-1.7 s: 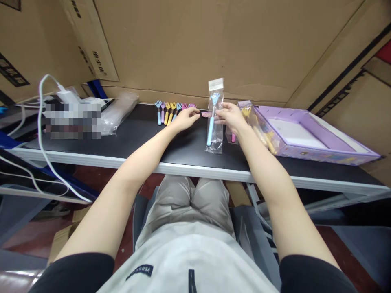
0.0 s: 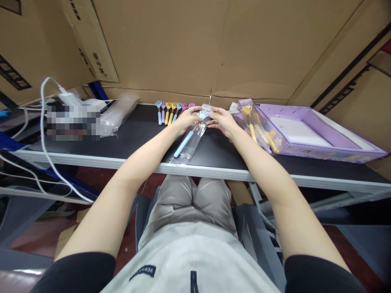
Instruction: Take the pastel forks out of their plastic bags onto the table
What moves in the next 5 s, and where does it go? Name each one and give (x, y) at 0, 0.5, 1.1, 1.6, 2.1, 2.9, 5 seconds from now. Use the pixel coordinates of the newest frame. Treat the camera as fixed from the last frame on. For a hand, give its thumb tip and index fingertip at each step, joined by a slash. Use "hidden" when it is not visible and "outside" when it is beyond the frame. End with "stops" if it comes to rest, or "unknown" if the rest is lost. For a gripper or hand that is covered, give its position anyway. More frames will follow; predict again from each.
light blue fork: (190, 135) (197, 127) (221, 107) (221, 106) (223, 110) (225, 112) (153, 108)
clear plastic bag of the blue fork: (192, 138) (197, 131) (220, 110) (219, 110) (223, 113) (226, 113) (245, 105)
pink and white label card: (207, 107) (219, 107) hidden hidden hidden hidden hidden
left hand: (202, 121)/(203, 108) (207, 119)/(208, 111) (193, 112)/(196, 113) (193, 108)/(192, 109) (198, 122)/(196, 121) (197, 121)/(195, 120) (156, 121)/(157, 121)
right hand: (209, 116)/(210, 108) (217, 106)/(219, 101) (248, 99)/(248, 97) (248, 95)/(252, 94) (251, 96)/(256, 94) (254, 99)/(259, 99) (271, 100)/(281, 92)

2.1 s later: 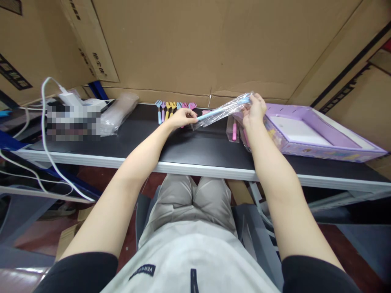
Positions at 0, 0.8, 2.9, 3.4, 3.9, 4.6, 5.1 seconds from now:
light blue fork: (223, 109) (225, 111) (153, 108) (152, 109) (154, 108) stops
clear plastic bag of the blue fork: (222, 112) (226, 113) (245, 105) (235, 107) (227, 109) (174, 121) (170, 124)
left hand: (198, 121)/(195, 120) (197, 120)/(195, 119) (156, 121)/(157, 120) (156, 122)/(156, 122) (158, 119)/(156, 118) (203, 115)/(205, 100) (203, 120)/(205, 108)
right hand: (251, 95)/(256, 93) (254, 99)/(259, 99) (271, 100)/(281, 91) unknown

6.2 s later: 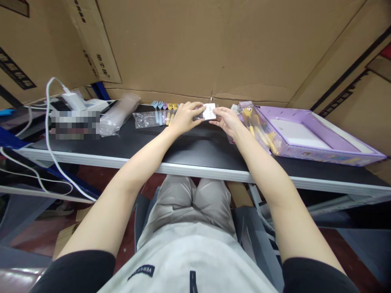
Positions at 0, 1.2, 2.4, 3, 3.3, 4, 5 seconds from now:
clear plastic bag of the blue fork: (170, 117) (163, 124) (161, 125) (171, 117) (209, 107) (215, 103) (123, 107)
pink and white label card: (209, 112) (220, 107) (209, 113) stops
left hand: (202, 119)/(208, 109) (194, 110)/(193, 102) (192, 106)/(193, 100) (197, 105)/(197, 110) (201, 117)/(196, 120) (202, 122)/(213, 105) (133, 115)/(121, 108)
right hand: (211, 110)/(215, 110) (222, 107)/(222, 108) (212, 110)/(210, 108) (198, 98)/(204, 102) (238, 88)/(238, 93) (239, 87)/(236, 95) (253, 93)/(253, 96)

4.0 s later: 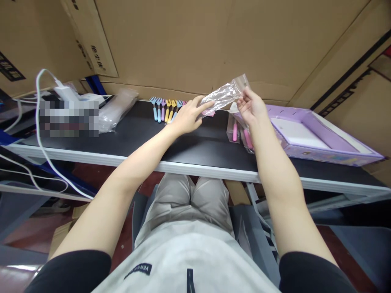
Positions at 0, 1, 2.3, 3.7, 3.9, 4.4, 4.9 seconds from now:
clear plastic bag of the blue fork: (215, 100) (120, 102) (123, 111) (112, 113) (126, 113) stops
yellow fork: hidden (252, 129) hidden (220, 119) (221, 114) (228, 107) (229, 102)
clear plastic bag of the yellow fork: hidden (252, 126) hidden (223, 117) (224, 113) (232, 108) (236, 103)
lilac label card: hidden (246, 102) hidden (227, 87) (236, 86) (255, 89) (267, 90)
left hand: (202, 120)/(213, 102) (130, 111)/(118, 104) (168, 109)/(165, 100) (151, 103)/(147, 97) (180, 108)/(182, 105) (208, 122)/(207, 125) (205, 114)/(206, 119)
right hand: (241, 83)/(237, 92) (254, 90)/(254, 94) unknown

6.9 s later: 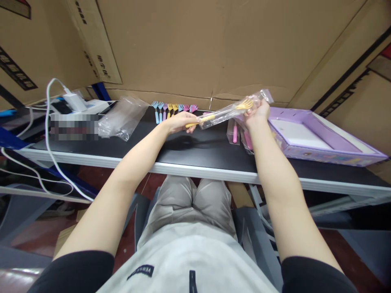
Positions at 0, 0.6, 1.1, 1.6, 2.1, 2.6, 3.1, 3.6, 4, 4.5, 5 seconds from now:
yellow fork: (220, 115) (184, 92) (170, 109) (170, 112) stops
clear plastic bag of the yellow fork: (235, 110) (258, 102) (249, 108) (231, 121) (209, 130) (199, 146) (191, 156) (178, 150) (176, 151) (176, 155) (178, 155)
lilac label card: (266, 96) (293, 110) (285, 104) (256, 96) (225, 97) (203, 111) (201, 114) (202, 118) (204, 119) (206, 121) (207, 121)
left hand: (202, 120)/(201, 126) (170, 101)/(173, 108) (170, 109)/(169, 119) (173, 122)/(170, 124) (184, 112)/(184, 116) (197, 113)/(196, 116) (194, 116)/(196, 107) (197, 116)/(199, 109) (200, 118)/(201, 111) (201, 121)/(203, 115) (202, 122)/(204, 113)
right hand: (264, 97)/(254, 97) (291, 109)/(282, 99) (281, 104)/(269, 100) (253, 98)/(247, 99) (220, 109)/(221, 106) (201, 122)/(201, 114) (203, 119)/(202, 116) (213, 111)/(208, 113) (209, 114)/(209, 116) (209, 119)/(209, 118) (210, 119)/(211, 119)

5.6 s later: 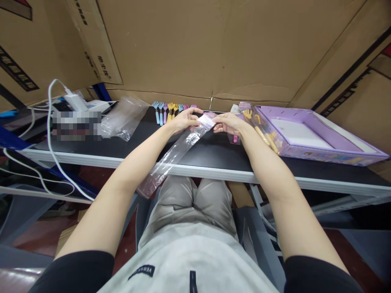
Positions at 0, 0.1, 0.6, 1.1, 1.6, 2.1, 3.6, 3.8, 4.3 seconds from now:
clear plastic bag of the yellow fork: (176, 154) (176, 153) (175, 154) (187, 143) (187, 143) (189, 144) (200, 129) (201, 125) (139, 103)
lilac label card: (207, 121) (207, 121) (208, 123) (222, 111) (210, 111) (209, 113) hidden hidden (209, 114)
left hand: (201, 124)/(203, 114) (200, 125)/(203, 114) (201, 125)/(203, 116) (183, 111)/(182, 105) (183, 109)/(183, 107) (184, 108)/(183, 107) (203, 119)/(198, 103) (208, 131)/(209, 108) (158, 107)/(156, 91)
right hand: (209, 120)/(212, 121) (209, 121)/(212, 122) (211, 123)/(213, 123) (226, 112)/(227, 110) (215, 109)/(213, 108) (213, 112)/(211, 109) (209, 109)/(210, 111) (215, 107)/(215, 108) (214, 107)/(214, 108)

